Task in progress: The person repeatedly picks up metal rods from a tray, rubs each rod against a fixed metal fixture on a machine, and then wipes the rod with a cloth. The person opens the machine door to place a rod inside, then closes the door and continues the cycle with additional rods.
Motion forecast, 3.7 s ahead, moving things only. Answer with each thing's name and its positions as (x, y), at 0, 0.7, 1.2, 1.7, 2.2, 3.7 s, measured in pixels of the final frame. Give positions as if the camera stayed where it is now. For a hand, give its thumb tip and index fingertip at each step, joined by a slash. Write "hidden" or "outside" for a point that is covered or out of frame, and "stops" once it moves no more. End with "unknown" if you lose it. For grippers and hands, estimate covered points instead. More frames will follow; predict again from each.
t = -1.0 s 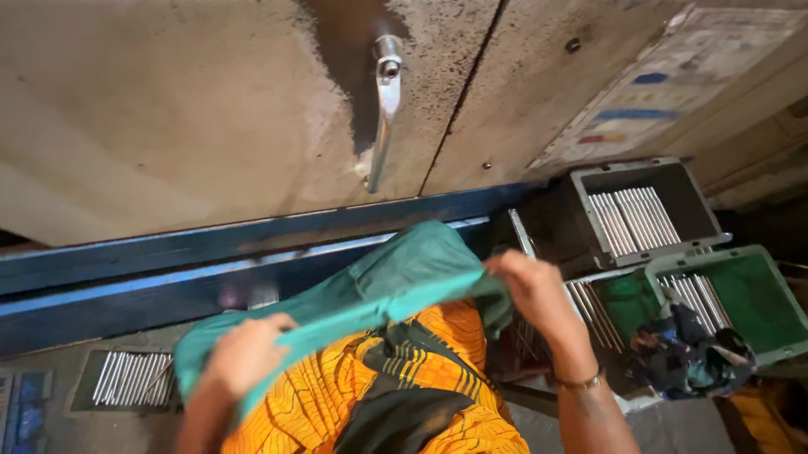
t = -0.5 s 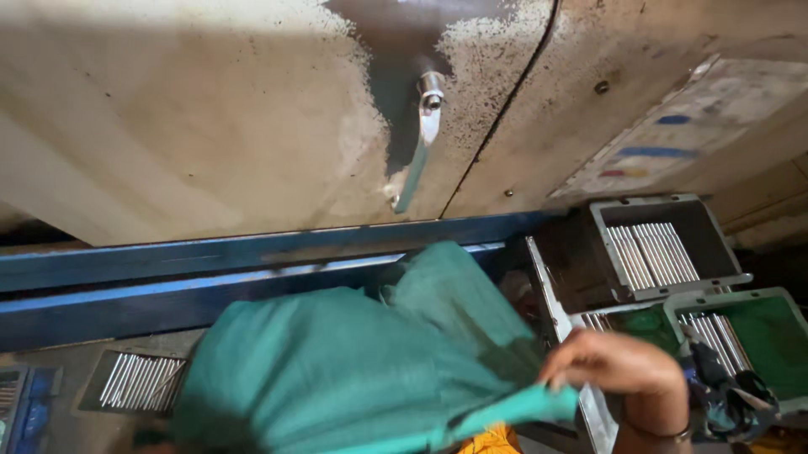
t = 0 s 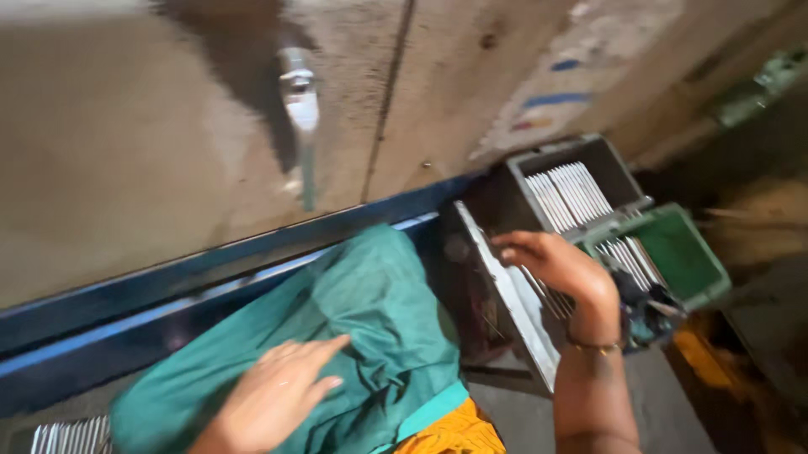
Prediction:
shiny metal rod: hidden hidden hidden (489, 246) (419, 240) (487, 145)
left hand: (332, 387)/(340, 338) (434, 376)/(449, 352) (453, 402)/(465, 385) (432, 326)/(441, 309) (403, 302)/(400, 265) (332, 163)/(347, 132)
right hand: (507, 260)/(498, 247) (521, 295)/(513, 286) (519, 284)/(513, 270) (497, 265)/(497, 248) (442, 208)/(442, 186) (494, 143)/(453, 106)

